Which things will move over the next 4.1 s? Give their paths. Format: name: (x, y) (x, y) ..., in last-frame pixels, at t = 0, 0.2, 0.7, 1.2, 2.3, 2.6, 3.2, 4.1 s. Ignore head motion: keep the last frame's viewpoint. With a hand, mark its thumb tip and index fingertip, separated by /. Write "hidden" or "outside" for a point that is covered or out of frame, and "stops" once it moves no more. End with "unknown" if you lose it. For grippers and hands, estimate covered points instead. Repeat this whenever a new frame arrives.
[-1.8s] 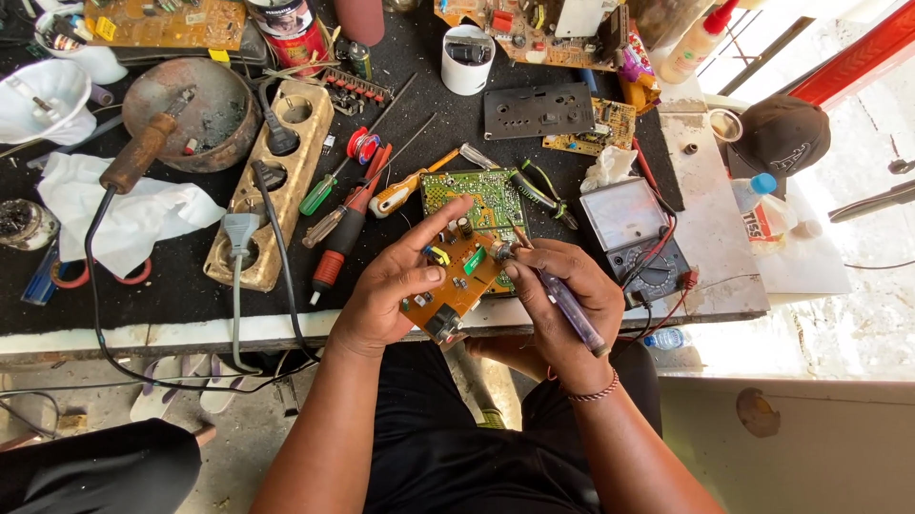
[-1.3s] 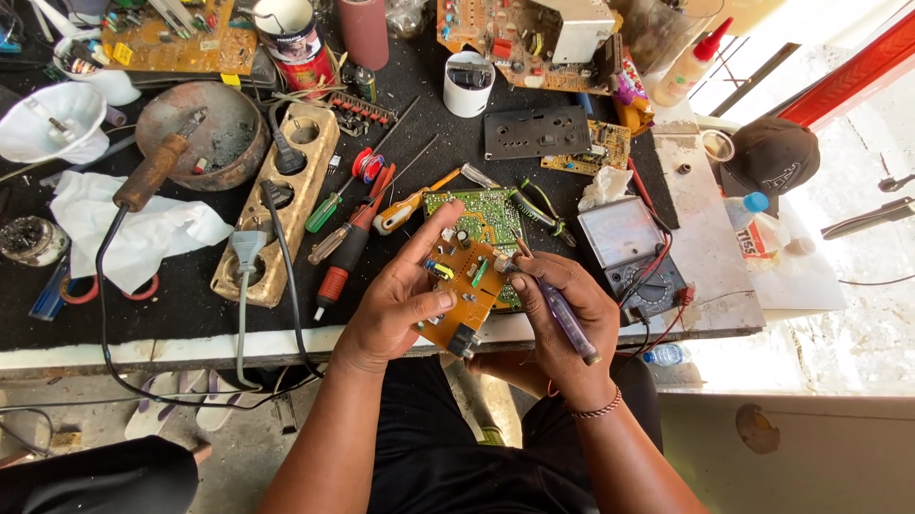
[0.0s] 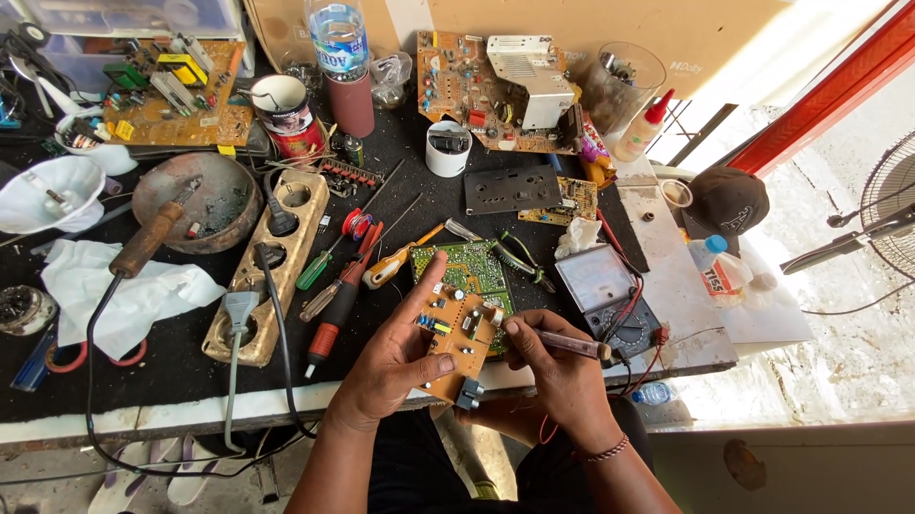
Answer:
small orange circuit board with green underside: (460, 344) (460, 342) (462, 343) (461, 340) (452, 329) (445, 307) (455, 311) (453, 311)
screwdriver with translucent purple handle: (560, 341) (560, 344) (565, 348) (557, 350) (545, 331) (527, 341) (525, 346) (526, 349)
left hand: (455, 356)/(442, 258) (457, 356)/(444, 256) (460, 356)/(446, 259) (461, 357)/(444, 260) (448, 336)/(435, 262) (446, 321)/(433, 255) (455, 319)/(450, 264) (446, 317)/(444, 275)
right hand: (510, 326)/(505, 340) (508, 329)/(507, 332) (513, 324)/(505, 342) (511, 329)/(508, 335) (521, 310)/(514, 282) (502, 328)/(498, 303) (495, 332)/(494, 311) (496, 335)/(497, 315)

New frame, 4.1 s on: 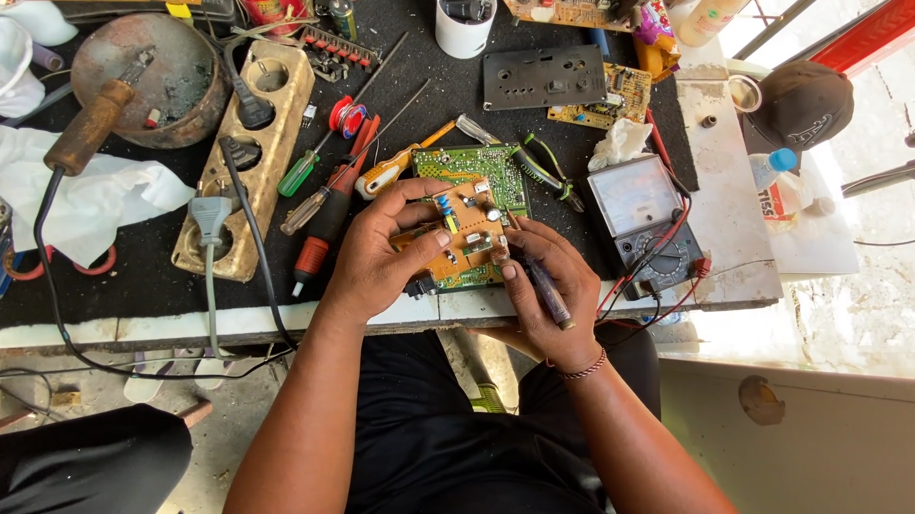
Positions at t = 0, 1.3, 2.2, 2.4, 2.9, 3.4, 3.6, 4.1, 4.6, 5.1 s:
small orange circuit board with green underside: (457, 233) (477, 229) (476, 224) (484, 233) (473, 234) (464, 227) (463, 230) (464, 232) stops
screwdriver with translucent purple handle: (540, 281) (556, 303) (570, 298) (585, 292) (578, 280) (560, 268) (557, 281) (552, 280) stops
left hand: (449, 239)/(448, 189) (459, 245)/(454, 239) (457, 238)/(463, 215) (457, 245)/(455, 206) (458, 241)/(449, 185) (452, 223)/(448, 182) (442, 215)/(446, 174) (431, 208)/(449, 184) (422, 208)/(448, 196) (420, 205)/(450, 196)
right hand: (507, 263)/(509, 239) (515, 284)/(519, 274) (523, 273)/(539, 252) (536, 263)/(554, 237) (532, 257)/(541, 234) (510, 253)/(531, 225) (506, 267)/(527, 239) (505, 266)/(523, 244) (507, 266)/(521, 250) (507, 267)/(519, 254)

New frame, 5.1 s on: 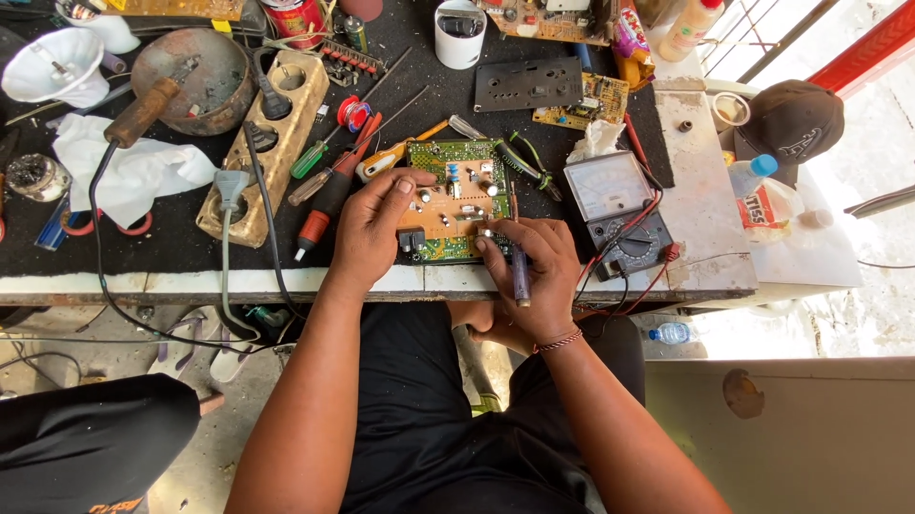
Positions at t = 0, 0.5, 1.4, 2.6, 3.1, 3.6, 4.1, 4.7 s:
left hand: (405, 180)/(432, 175) (404, 175)/(432, 173) (402, 174)/(430, 171) (397, 193)/(426, 163) (396, 190)/(427, 166) (400, 184)/(426, 167) (424, 188)/(430, 170) (422, 185)/(430, 171)

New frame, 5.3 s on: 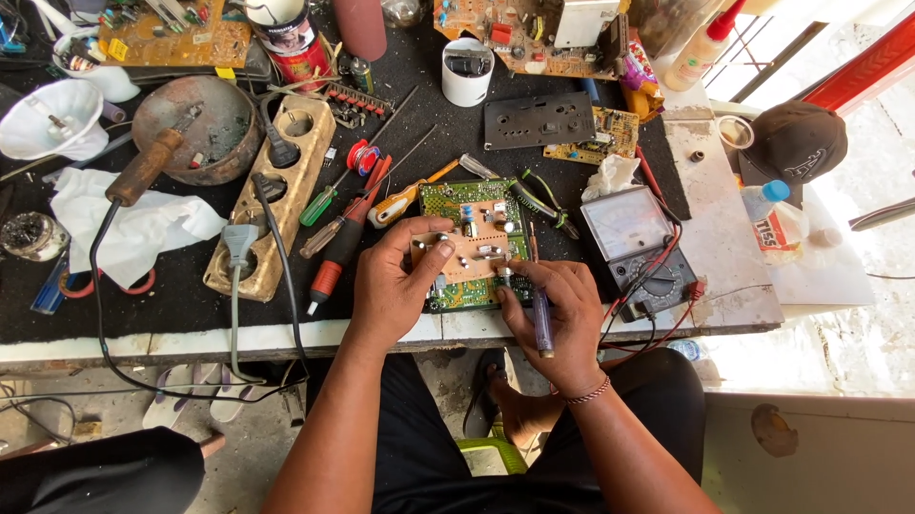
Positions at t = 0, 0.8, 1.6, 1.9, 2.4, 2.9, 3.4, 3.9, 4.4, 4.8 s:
left hand: (449, 238)/(450, 219) (443, 241)/(448, 216) (442, 246)/(445, 224) (445, 242)/(450, 221) (437, 244)/(448, 226) (411, 239)/(438, 206) (428, 256)/(447, 208) (431, 266)/(449, 216) (427, 267)/(447, 220) (429, 259)/(443, 209)

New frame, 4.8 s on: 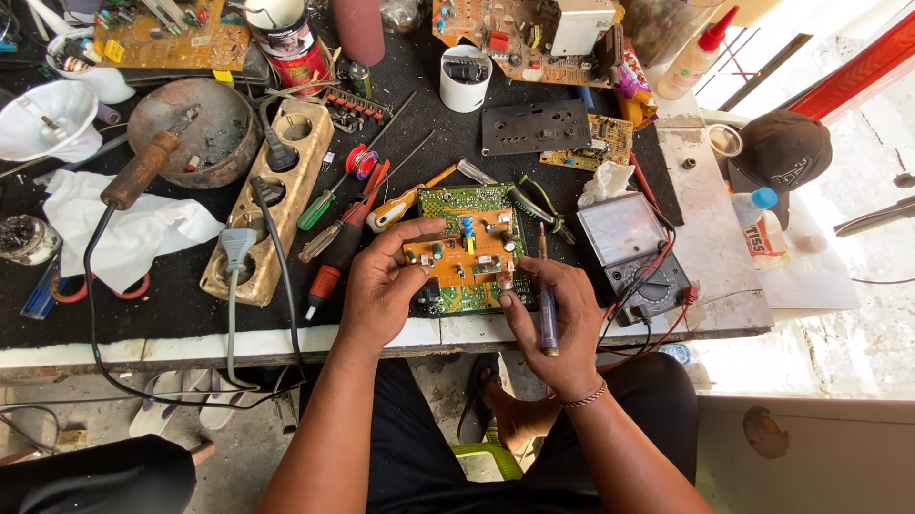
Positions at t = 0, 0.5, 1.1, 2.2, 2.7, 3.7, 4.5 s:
small orange circuit board with green underside: (460, 257) (462, 256) (464, 255) (466, 256) (466, 256) (490, 305) (490, 313)
left hand: (427, 263)/(442, 214) (431, 264)/(446, 216) (432, 262)/(444, 218) (432, 262)/(444, 218) (432, 268)/(444, 222) (451, 312)/(489, 319) (460, 323)/(505, 316)
right hand: (502, 291)/(524, 263) (501, 291)/(517, 265) (501, 289)/(517, 267) (502, 291)/(517, 269) (504, 292)/(518, 267) (507, 307)/(518, 281) (504, 314)/(516, 293)

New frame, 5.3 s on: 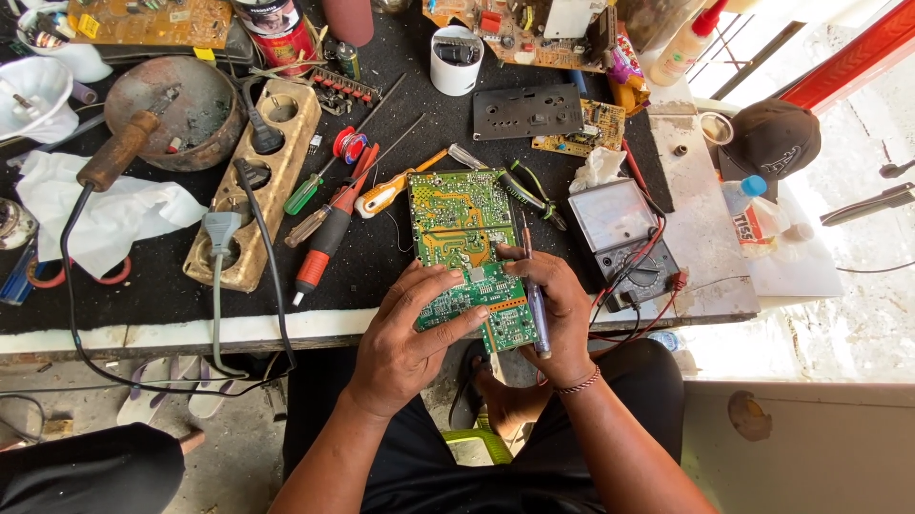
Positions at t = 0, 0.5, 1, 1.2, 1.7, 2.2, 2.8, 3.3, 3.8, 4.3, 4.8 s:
small orange circuit board with green underside: (479, 301) (480, 301) (484, 300) (481, 300) (478, 299) (395, 235) (434, 267) (443, 268) (437, 281) (444, 287) (447, 285)
screwdriver with translucent purple handle: (535, 298) (536, 297) (537, 296) (535, 297) (532, 297) (529, 299) (528, 302) (527, 306) (530, 281) (533, 284) (539, 287)
left hand: (454, 316)/(490, 313) (450, 308)/(496, 294) (454, 307)/(502, 294) (451, 305)/(501, 296) (446, 304)/(498, 293) (391, 270)/(393, 226) (427, 289)/(433, 240) (436, 289)/(441, 245) (427, 280)/(446, 247) (433, 287)/(446, 251) (436, 290)/(441, 259)
right hand: (487, 301)/(503, 272) (490, 299)/(507, 267) (492, 295)/(506, 266) (489, 297)/(506, 266) (489, 295)/(504, 265) (487, 286)/(505, 249) (482, 303)/(500, 260) (480, 309)/(499, 266) (481, 283)/(491, 241) (483, 293)/(491, 242) (486, 295)/(497, 244)

